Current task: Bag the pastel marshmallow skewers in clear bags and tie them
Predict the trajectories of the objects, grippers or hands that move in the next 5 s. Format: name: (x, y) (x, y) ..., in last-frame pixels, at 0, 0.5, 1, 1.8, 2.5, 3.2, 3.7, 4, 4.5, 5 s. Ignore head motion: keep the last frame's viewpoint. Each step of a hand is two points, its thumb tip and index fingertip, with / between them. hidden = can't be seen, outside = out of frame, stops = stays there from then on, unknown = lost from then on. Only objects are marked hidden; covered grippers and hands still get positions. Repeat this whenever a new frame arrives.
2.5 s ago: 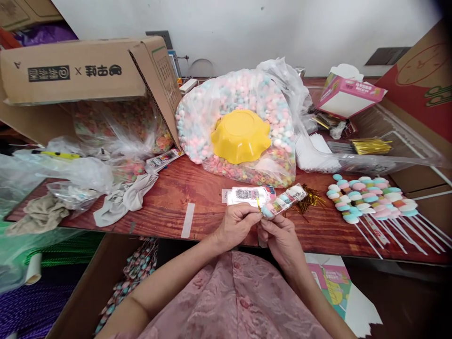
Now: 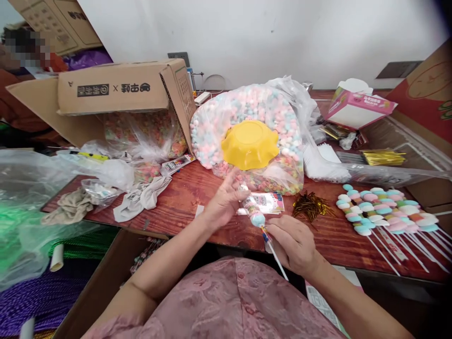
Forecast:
bagged pastel marshmallow skewer: (255, 215) (212, 226) hidden hidden hidden hidden hidden hidden hidden hidden
pastel marshmallow skewer: (353, 217) (353, 217) (353, 217) (361, 214) (304, 214) (285, 212) (283, 214) (298, 214) (289, 220) (282, 221)
clear printed candy bag: hidden hidden (257, 200) (257, 200) (255, 200) (251, 202) (249, 204) (253, 206) (252, 207) (254, 212)
gold twist tie: (263, 229) (215, 211) hidden hidden hidden hidden hidden hidden hidden hidden
left hand: (250, 194)/(250, 175) (223, 228)/(226, 223) unknown
right hand: (271, 236)/(261, 234) (218, 216)/(215, 223) (342, 219)/(341, 216) (381, 240)/(382, 237) (324, 233)/(321, 226) (310, 229)/(305, 223) (312, 229)/(307, 226) (324, 232)/(318, 225) (315, 235)/(312, 231) (315, 235)/(306, 230)

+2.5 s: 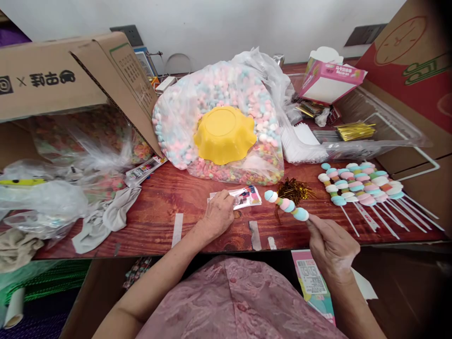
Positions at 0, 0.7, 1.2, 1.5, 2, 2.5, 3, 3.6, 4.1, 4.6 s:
pastel marshmallow skewer: (287, 205) (268, 206) (266, 210) (281, 208) (273, 214) (266, 217) (262, 225) (264, 233) (256, 235) (245, 234)
clear printed candy bag: (237, 198) (233, 201) (231, 204) (236, 205) (235, 206) (237, 212) (238, 222) (244, 228) (241, 234) (235, 231)
left hand: (230, 204)/(232, 207) (236, 210)/(236, 211) (237, 211)/(236, 213) (240, 213)/(234, 215) (241, 214)/(233, 214) (244, 220)/(236, 223) (246, 227)/(238, 229) (256, 239)/(250, 228) (257, 254)/(250, 243) (243, 244)/(240, 236)
right hand: (308, 222)/(304, 216) (295, 220)/(289, 215) (296, 221)/(291, 218) (308, 223)/(302, 217) (300, 226)/(296, 222) (299, 227)/(291, 223) (293, 230)/(286, 231) (305, 240)/(290, 235) (294, 238)/(283, 235) (281, 238)/(272, 237)

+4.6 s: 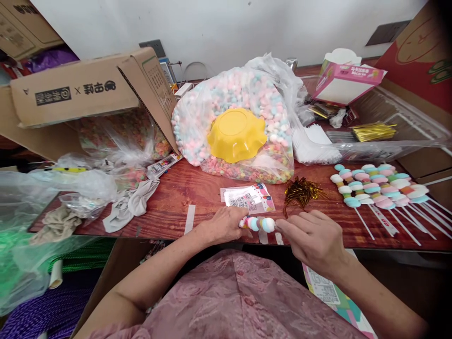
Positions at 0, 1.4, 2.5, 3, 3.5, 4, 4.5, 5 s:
pastel marshmallow skewer: (252, 223) (256, 202) (224, 196) (217, 195) (217, 191) (216, 182) (234, 184) (249, 215)
clear printed candy bag: (243, 222) (245, 201) (220, 194) (215, 192) (213, 184) (214, 179) (234, 181) (250, 216)
left hand: (251, 235)/(248, 227) (225, 187)/(231, 183) (210, 173)/(217, 181) (207, 173)/(214, 187) (227, 181)/(222, 192) (236, 188)/(238, 206) (251, 213)/(245, 224) (234, 218)/(233, 220)
right hand: (287, 227)/(278, 228) (273, 217)/(266, 215) (251, 218)/(245, 216) (240, 215)/(238, 222) (231, 210)/(233, 221) (235, 211)/(239, 223) (254, 208)/(242, 199) (242, 224)/(242, 219)

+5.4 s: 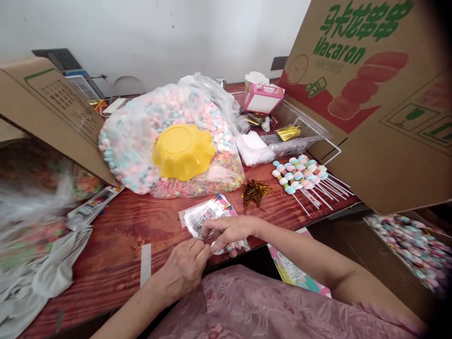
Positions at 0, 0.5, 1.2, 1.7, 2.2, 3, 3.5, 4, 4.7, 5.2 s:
pastel marshmallow skewer: (225, 245) (215, 215) (233, 213) (230, 228) (232, 235) (215, 215) (214, 217) (242, 257) (242, 311) (210, 210)
clear printed candy bag: (228, 245) (216, 214) (233, 210) (233, 225) (234, 232) (217, 213) (216, 214) (244, 256) (245, 313) (210, 207)
gold twist tie: hidden (264, 209) (234, 232) (218, 250) (212, 244) (204, 236) (205, 238) (213, 250) (211, 284) (212, 231)
left hand: (202, 257)/(209, 258) (208, 236)/(206, 247) (230, 238)/(230, 246) (215, 249)/(215, 265) (218, 253)/(217, 271) (206, 240)/(211, 249) (204, 236)/(203, 250) (218, 264)/(215, 271) (206, 293)/(202, 292) (213, 278)/(226, 263)
right hand: (214, 256)/(205, 243) (264, 209)/(263, 213) (244, 234)/(238, 237) (218, 245)/(218, 248) unknown

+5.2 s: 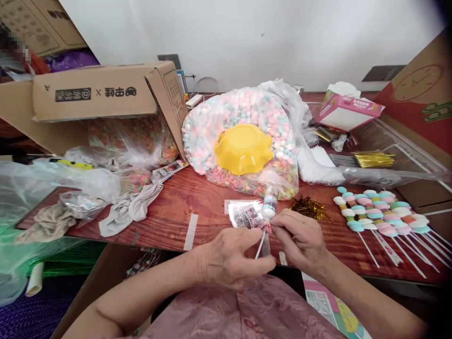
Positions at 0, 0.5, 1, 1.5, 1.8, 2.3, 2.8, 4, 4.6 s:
pastel marshmallow skewer: (269, 204) (249, 255) (238, 242) hidden hidden hidden hidden hidden hidden
clear printed candy bag: (270, 202) (248, 258) (238, 242) hidden hidden hidden hidden hidden hidden
pastel marshmallow skewer: hidden hidden hidden (374, 212) (374, 212) (374, 212) (316, 224) hidden (301, 234)
gold twist tie: (268, 223) (255, 235) (240, 230) hidden hidden hidden hidden hidden hidden
left hand: (258, 263)/(272, 258) (270, 203)/(272, 185) (233, 236)/(238, 233) unknown
right hand: (277, 224)/(270, 229) (261, 236)/(262, 249) (236, 233)/(243, 240) (242, 245)/(232, 249) (362, 238)/(354, 232) (400, 236)/(396, 240) (342, 248)/(340, 241) unknown

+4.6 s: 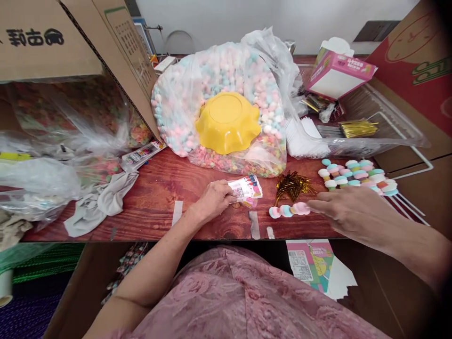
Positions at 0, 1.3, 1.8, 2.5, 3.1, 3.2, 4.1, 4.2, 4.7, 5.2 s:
pastel marshmallow skewer: (290, 210) (256, 209) (251, 205) (239, 214) (242, 227) (242, 231) (241, 219) (240, 218) (234, 227) (234, 230)
clear printed candy bag: (240, 193) (237, 196) (235, 199) (228, 213) (239, 231) (240, 234) (228, 221) (226, 219) (227, 229) (232, 232)
left hand: (234, 197)/(233, 200) (235, 200)/(235, 204) (235, 201)/(236, 199) (242, 220)/(233, 218) (251, 265)/(241, 245) (255, 265)/(244, 245) (230, 225)/(227, 218) (230, 221)/(225, 215) (239, 239)/(230, 228) (245, 251)/(243, 237)
right hand: (320, 209)/(314, 214) (291, 224)/(279, 218) (284, 218)/(274, 211) (272, 218)/(262, 220) (272, 221)/(265, 217) (270, 226)/(265, 223) (277, 221)/(267, 222) (274, 221)/(266, 224) (261, 226)/(257, 229) (260, 226)/(255, 231)

